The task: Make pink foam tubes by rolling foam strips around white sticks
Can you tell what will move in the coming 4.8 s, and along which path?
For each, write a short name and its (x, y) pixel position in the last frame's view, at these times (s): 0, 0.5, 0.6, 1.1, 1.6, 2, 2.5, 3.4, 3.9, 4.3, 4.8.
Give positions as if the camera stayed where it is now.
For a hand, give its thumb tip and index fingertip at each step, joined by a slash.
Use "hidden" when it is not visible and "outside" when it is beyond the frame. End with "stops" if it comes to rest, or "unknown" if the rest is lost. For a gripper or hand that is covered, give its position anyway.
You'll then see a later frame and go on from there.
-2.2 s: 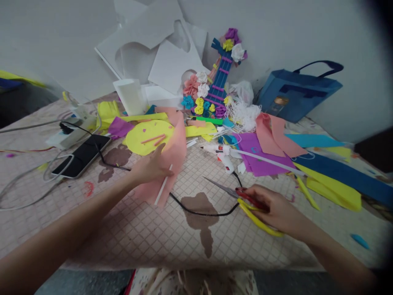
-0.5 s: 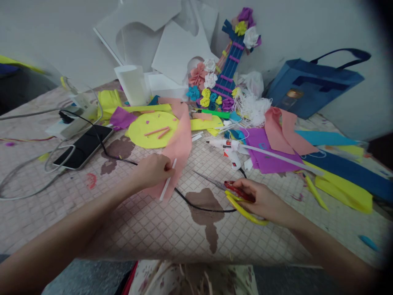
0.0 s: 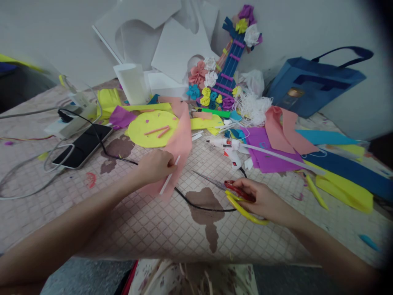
scissors with red and yellow handles: (231, 191) (232, 191) (232, 189) (232, 186) (234, 185) (238, 186) (239, 201) (215, 205) (202, 198) stops
thin white stick: (170, 175) (170, 175) (171, 175) (170, 176) (172, 177) (169, 181) (146, 219) (138, 236) stops
long pink foam strip: (179, 145) (179, 145) (179, 145) (180, 146) (181, 147) (180, 150) (163, 178) (143, 185) (135, 186) stops
left hand: (175, 166)/(168, 171) (177, 165)/(167, 170) (175, 158)/(166, 160) (179, 160)/(164, 149) (181, 162)/(170, 153) (180, 163)/(172, 164) (168, 188)/(164, 167) (156, 202)/(162, 193) (153, 202)/(160, 198) stops
right hand: (233, 202)/(229, 192) (233, 201)/(231, 192) (234, 201)/(232, 191) (235, 199)/(233, 188) (236, 197)/(234, 188) (237, 199)/(237, 193) (244, 217)/(235, 216) (216, 212)/(219, 221) (200, 207)/(209, 215) (199, 203)/(212, 211) (202, 209)/(215, 211)

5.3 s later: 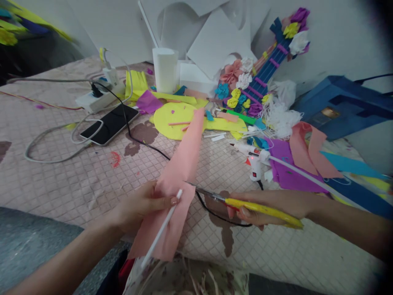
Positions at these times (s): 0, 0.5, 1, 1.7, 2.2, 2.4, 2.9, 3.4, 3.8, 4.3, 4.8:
scissors with red and yellow handles: (231, 202) (223, 196) (221, 196) (213, 196) (206, 192) (200, 189) (197, 187) (194, 187) (192, 185) (228, 190) (288, 217)
thin white stick: (163, 228) (166, 230) (162, 232) (161, 229) (159, 229) (157, 229) (156, 227) (155, 228) (153, 229) (148, 224) hidden
long pink foam strip: (179, 176) (180, 174) (179, 174) (177, 172) (175, 169) (173, 169) (171, 168) (171, 167) (171, 164) (179, 148) hidden
left hand: (180, 200)/(183, 193) (182, 204)/(185, 198) (182, 204)/(185, 196) (177, 203)/(172, 203) (175, 205)/(175, 201) (172, 204)/(175, 200) (171, 201)/(175, 195) (170, 204)/(171, 198) (170, 205)/(174, 199) (165, 199)/(164, 193) unknown
right hand: (235, 216)/(234, 221) (231, 211)/(229, 216) (224, 208)/(231, 216) (220, 208)/(225, 212) (215, 202)/(215, 210) (206, 197)/(211, 205) (202, 193)/(210, 200) (199, 194)/(206, 200) (198, 191)/(206, 197) (220, 205)/(227, 196) (274, 221)/(273, 213)

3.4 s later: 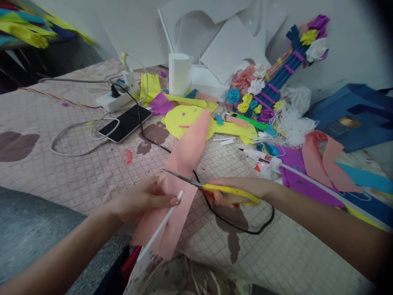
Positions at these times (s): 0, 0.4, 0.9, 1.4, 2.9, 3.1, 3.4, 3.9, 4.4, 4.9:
scissors with red and yellow handles: (208, 188) (205, 186) (241, 195) (300, 228) (318, 233) (317, 230) (330, 224) (314, 174) (318, 176) (318, 176)
thin white stick: (162, 225) (161, 227) (156, 221) hidden (216, 172) stops
long pink foam strip: (181, 167) (182, 165) (190, 149) hidden hidden (237, 110) stops
small pink foam rectangle: hidden hidden (159, 212) hidden (217, 171) (217, 171) (217, 171) (217, 171) (217, 171) (222, 176)
left hand: (181, 203)/(181, 198) (181, 204)/(184, 198) (175, 198)/(174, 192) unknown
right hand: (209, 196)/(215, 203) (209, 193)/(214, 200) (229, 209)/(236, 201) (283, 231)/(282, 223) (288, 239)/(285, 231) (288, 236)/(284, 227) (307, 221)/(308, 213) (309, 177)/(312, 170) (272, 207)/(266, 205) (245, 177)/(239, 179)

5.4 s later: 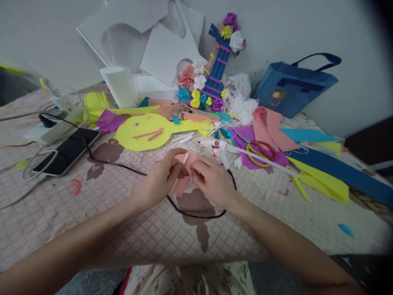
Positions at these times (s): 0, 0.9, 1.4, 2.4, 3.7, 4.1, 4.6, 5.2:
white hot glue gun: (219, 149) (219, 149) (219, 149) (224, 147) (224, 147) (220, 132) stops
left hand: (181, 167)/(187, 154) (182, 167)/(189, 155) (174, 159)/(175, 152) (169, 162)/(169, 159) (169, 155)/(167, 154) (169, 157)/(167, 155) (170, 164)/(167, 155) (172, 156)/(173, 147)
right hand: (196, 171)/(191, 176) (195, 171)/(195, 176) (216, 175)/(223, 184) (238, 142)/(232, 141) (229, 164)/(227, 158) (220, 148)/(220, 145) (215, 164)/(215, 165) (203, 167)/(200, 169)

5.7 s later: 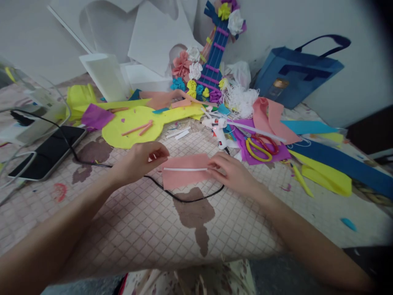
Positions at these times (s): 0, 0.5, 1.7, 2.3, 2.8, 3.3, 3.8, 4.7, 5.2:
thin white stick: (185, 170) (188, 167) (193, 176) (193, 176) (193, 176) (189, 177) (186, 148) (178, 165) (174, 166)
small pink foam rectangle: (185, 171) (187, 172) (190, 171) (190, 171) (190, 171) (188, 171) (187, 159) (186, 160) (184, 168)
left hand: (167, 159)/(168, 159) (169, 170)/(170, 173) (175, 175)/(176, 177) (173, 163)/(176, 157) (172, 161)/(175, 162) (174, 162)/(176, 160) (167, 136)/(173, 143) (181, 161)/(184, 159) (180, 162)/(185, 159)
right hand: (210, 171)/(208, 170) (214, 169)/(209, 168) (225, 157)/(225, 160) (212, 135)/(215, 137) (228, 136)/(230, 135) (201, 177)/(201, 178) (201, 157)/(201, 157) (204, 164)/(199, 161) (255, 147)/(263, 144)

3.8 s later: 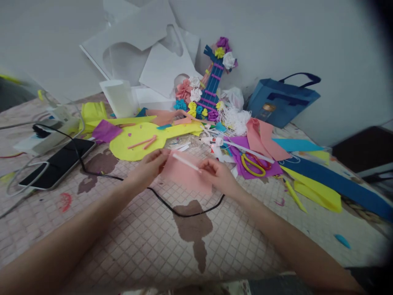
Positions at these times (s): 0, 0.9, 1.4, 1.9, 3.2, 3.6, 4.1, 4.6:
scissors with red and yellow handles: (247, 160) (247, 160) (251, 160) (260, 168) (220, 244) (208, 231) (205, 225) (207, 222)
thin white stick: (186, 162) (178, 178) (175, 178) (172, 176) (160, 157) stops
small pink foam rectangle: (187, 172) (186, 173) (184, 181) (182, 180) (175, 154) stops
left hand: (170, 151)/(175, 157) (182, 174)/(184, 172) (180, 174)/(185, 172) (177, 173)/(182, 169) (162, 152)/(167, 144) stops
right hand: (200, 171)/(200, 171) (203, 177)/(197, 174) (249, 162)/(256, 159) (263, 172)/(267, 167) (215, 257)/(217, 244) (204, 239)/(211, 232) (204, 230)/(207, 225) (204, 227)/(206, 223)

